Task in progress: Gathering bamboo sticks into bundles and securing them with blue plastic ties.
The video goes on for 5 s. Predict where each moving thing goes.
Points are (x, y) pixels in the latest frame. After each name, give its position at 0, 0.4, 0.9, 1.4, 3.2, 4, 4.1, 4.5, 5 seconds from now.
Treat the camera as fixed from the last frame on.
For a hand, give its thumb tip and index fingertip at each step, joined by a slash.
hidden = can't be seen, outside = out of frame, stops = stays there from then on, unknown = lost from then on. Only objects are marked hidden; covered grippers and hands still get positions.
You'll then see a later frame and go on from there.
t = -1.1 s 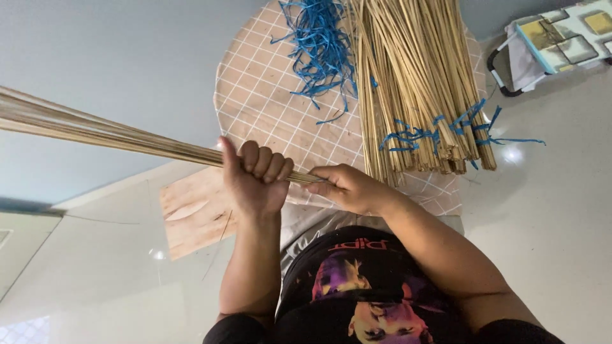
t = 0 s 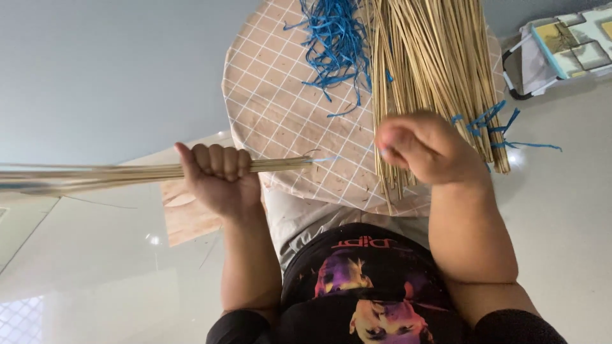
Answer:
small bundle of bamboo sticks: (148, 173) (168, 163) (147, 186) (160, 168) (232, 189) (317, 136) (318, 131) (267, 189) (253, 213)
thin blue plastic strand: (330, 159) (481, 161) hidden hidden hidden hidden hidden hidden hidden
blue plastic tie: hidden hidden hidden hidden hidden (360, 136) (354, 128) (364, 160) (322, 206)
left hand: (177, 152)/(206, 179) (172, 146)/(193, 173) (179, 159)/(212, 187) (235, 170)/(259, 198) (292, 137)/(291, 151) (319, 130)/(341, 103) (319, 128)/(338, 104) (342, 150)/(353, 131) (317, 187)/(315, 172)
right hand: (397, 137)/(383, 161) (554, 114)/(555, 141) (327, 115)/(330, 69) (303, 199)/(296, 210) unknown

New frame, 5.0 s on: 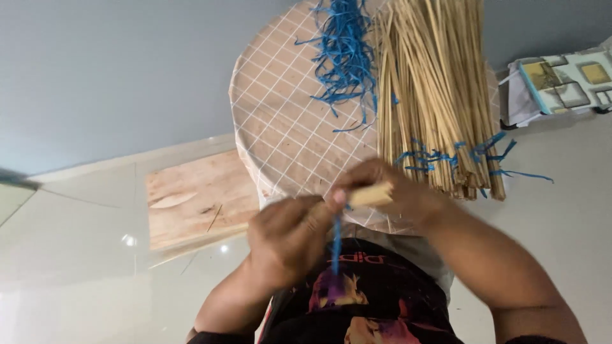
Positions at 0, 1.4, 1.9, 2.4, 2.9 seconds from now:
small bundle of bamboo sticks: (268, 227) (300, 167) (336, 129) (315, 150) (326, 140)
blue plastic tie: (338, 225) (380, 204) (391, 185) (365, 194) (377, 198)
left hand: (336, 206)/(340, 192) (380, 194)/(386, 196) (388, 199)/(389, 181) (357, 200)/(358, 197) (370, 212)/(368, 200)
right hand: (343, 198)/(334, 200) (373, 209)/(370, 213) (392, 192)/(385, 190) (379, 216)/(361, 195) (375, 209)/(381, 195)

